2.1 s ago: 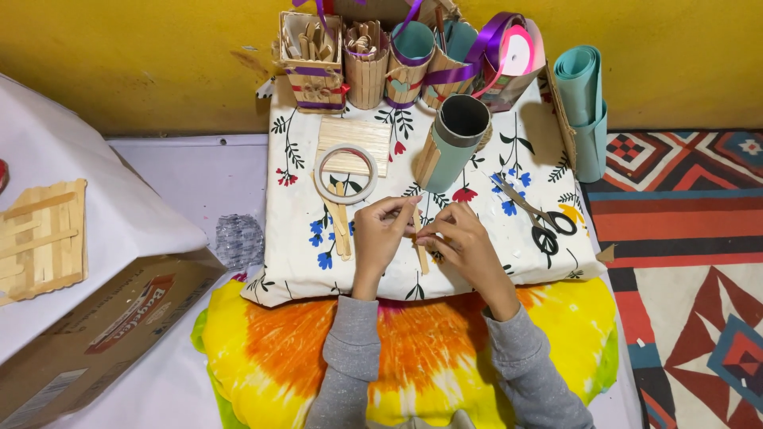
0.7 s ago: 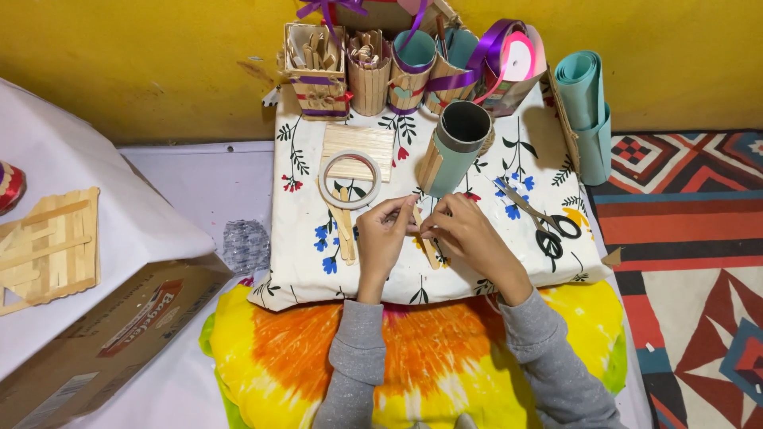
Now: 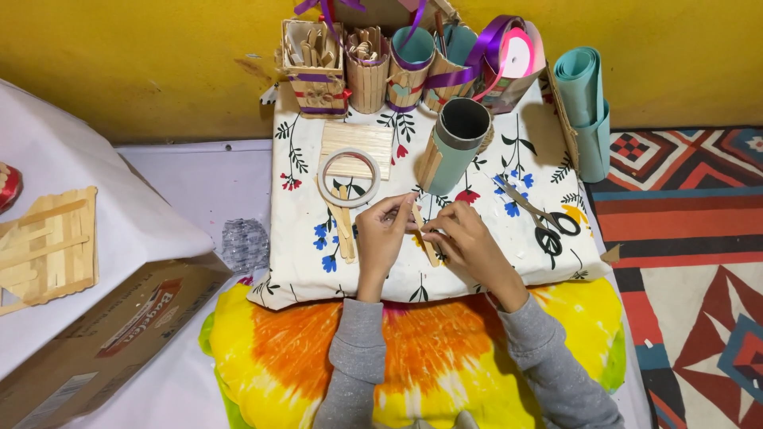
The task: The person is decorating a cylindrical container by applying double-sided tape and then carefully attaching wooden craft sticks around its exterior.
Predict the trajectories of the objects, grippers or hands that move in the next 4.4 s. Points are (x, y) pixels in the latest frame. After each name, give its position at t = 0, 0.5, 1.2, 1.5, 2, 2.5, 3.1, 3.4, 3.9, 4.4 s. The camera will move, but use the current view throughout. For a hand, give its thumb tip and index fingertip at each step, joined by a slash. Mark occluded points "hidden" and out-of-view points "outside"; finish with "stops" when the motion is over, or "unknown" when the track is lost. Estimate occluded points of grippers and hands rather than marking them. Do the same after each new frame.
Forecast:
right hand: (426, 234)/(426, 229) (426, 233)/(427, 227) (426, 234)/(427, 229) (425, 229)/(426, 228) (427, 235)/(430, 230) (420, 232)/(430, 207) (422, 236)/(434, 209) (422, 229)/(438, 218) (423, 237)/(421, 231) (422, 236)/(423, 233)

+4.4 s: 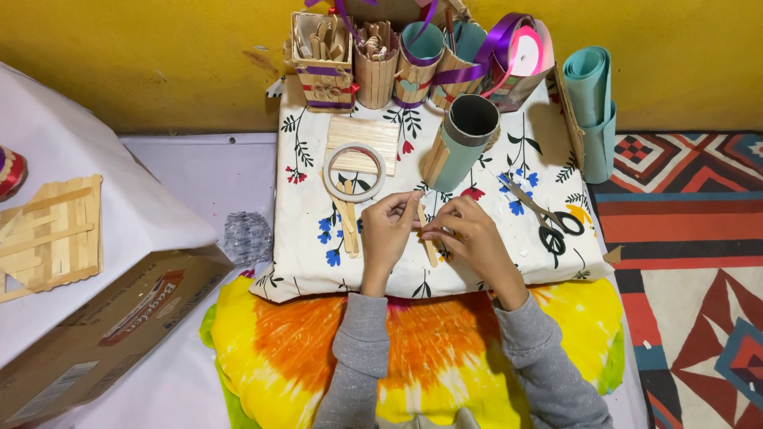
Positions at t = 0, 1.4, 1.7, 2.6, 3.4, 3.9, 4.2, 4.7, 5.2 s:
wooden craft stick: (427, 235) (425, 235) (426, 237) (428, 233) (427, 227) (426, 226) (421, 233) (448, 223) (520, 205)
left hand: (416, 198)/(419, 192) (414, 199)/(418, 193) (415, 198)/(418, 193) (414, 196)/(419, 191) (410, 195)/(415, 191) (406, 195)/(413, 190) (413, 197)/(411, 189) (405, 202)/(412, 200) (484, 180)/(436, 128)
right hand: (426, 233)/(426, 231) (428, 234)/(426, 232) (426, 231)/(424, 229) (538, 189)/(537, 190) (427, 250)/(435, 222) (433, 254)/(426, 237) (430, 270)/(418, 265) (491, 240)/(486, 241) (540, 196)/(542, 190)

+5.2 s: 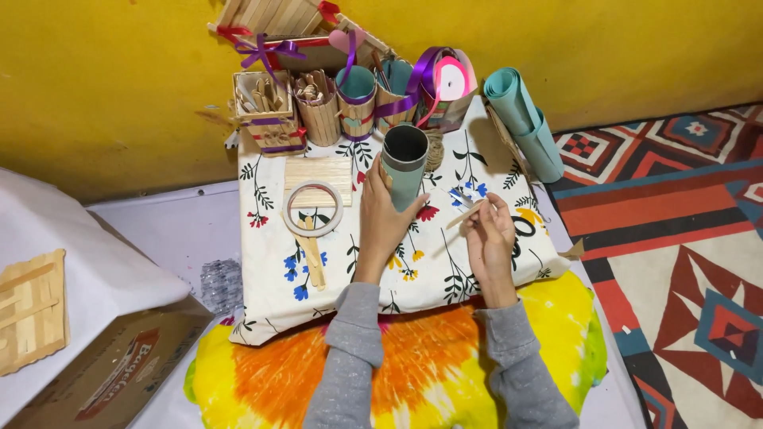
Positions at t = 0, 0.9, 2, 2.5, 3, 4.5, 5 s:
teal cylindrical container: (403, 167) (402, 233) (413, 236) stops
wooden craft stick: (469, 213) (450, 247) (426, 239) stops
left hand: (427, 196)/(377, 155) (414, 229)/(375, 225) (433, 288)/(410, 220) stops
right hand: (483, 203)/(486, 197) (451, 230)/(447, 225) (425, 208)/(422, 195) (423, 210)/(419, 197) (422, 210)/(418, 196) (413, 218)/(414, 200) (414, 218)/(414, 199)

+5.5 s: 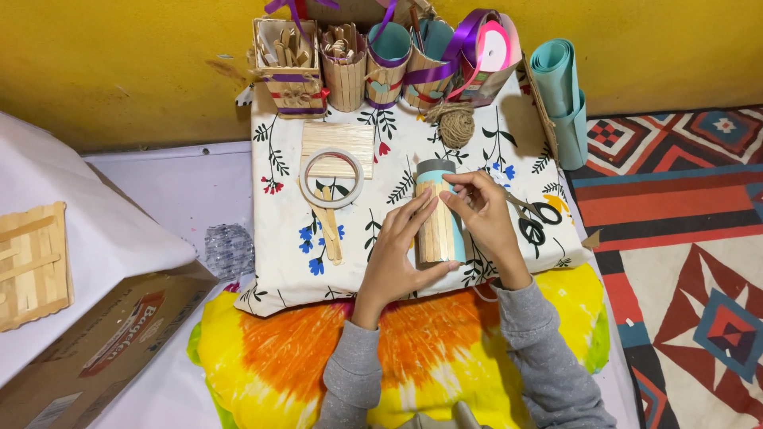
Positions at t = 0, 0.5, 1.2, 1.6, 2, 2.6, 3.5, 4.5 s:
teal cylindrical container: (439, 214) (438, 214) (437, 214) (439, 213) (440, 214) (457, 119) (419, 118) (419, 118)
wooden craft stick: (448, 223) (448, 222) (447, 220) (448, 221) (446, 221) (449, 138) (412, 144) (412, 144)
left hand: (459, 268)/(438, 197) (459, 268)/(438, 198) (461, 272)/(438, 199) (460, 273)/(436, 202) (458, 278)/(429, 201) (411, 221)/(383, 182) (364, 218)/(364, 211) (307, 213)/(286, 197)
right hand: (442, 194)/(445, 176) (443, 191)/(445, 175) (442, 244)/(477, 205) (439, 189)/(471, 165) (429, 243)/(449, 214) (422, 172)/(457, 117) (403, 188)/(454, 124) (314, 246)/(321, 232)

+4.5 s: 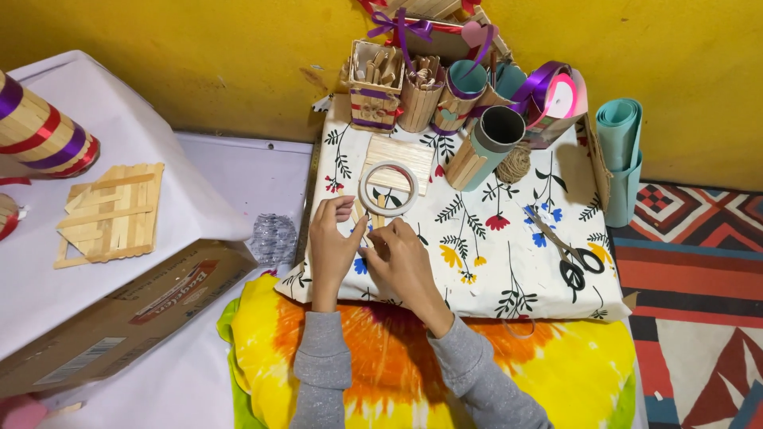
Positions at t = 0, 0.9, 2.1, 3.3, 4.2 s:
wooden craft stick: hidden (370, 225) (471, 241) (478, 244) (478, 244)
roll of double-sided tape: (389, 187) (389, 187) (389, 187) (391, 189) (415, 256)
left hand: (366, 217)/(350, 199) (359, 220)/(348, 195) (445, 242)/(449, 225) (417, 215)/(413, 196) (439, 290)/(422, 229)
right hand: (364, 248)/(373, 237) (386, 240)/(387, 242) (481, 287)/(480, 273) (523, 224)/(521, 219) (444, 266)/(442, 227)

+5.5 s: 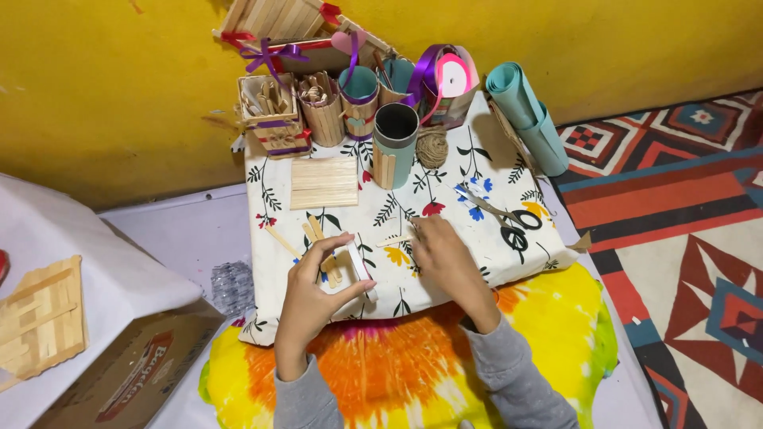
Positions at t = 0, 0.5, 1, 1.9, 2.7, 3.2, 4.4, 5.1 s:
roll of double-sided tape: (345, 269) (350, 265) (352, 262) (354, 272) (367, 266) (300, 222) (301, 234) (301, 234)
black-handled scissors: (505, 217) (508, 218) (495, 225) (413, 236) (451, 209) (500, 220) stops
left hand: (375, 284)/(350, 237) (376, 285)/(352, 237) (372, 285)/(351, 237) (372, 288)/(356, 237) (394, 291)/(351, 218) (323, 238)/(281, 173) (397, 284)/(395, 252) (421, 284)/(395, 232)
right hand: (414, 243)/(410, 221) (517, 236)/(527, 225) (511, 249)/(506, 232) (443, 248)/(442, 232) (468, 222)/(470, 206) (516, 239)/(525, 224) (405, 255)/(405, 253) (425, 236)/(431, 234)

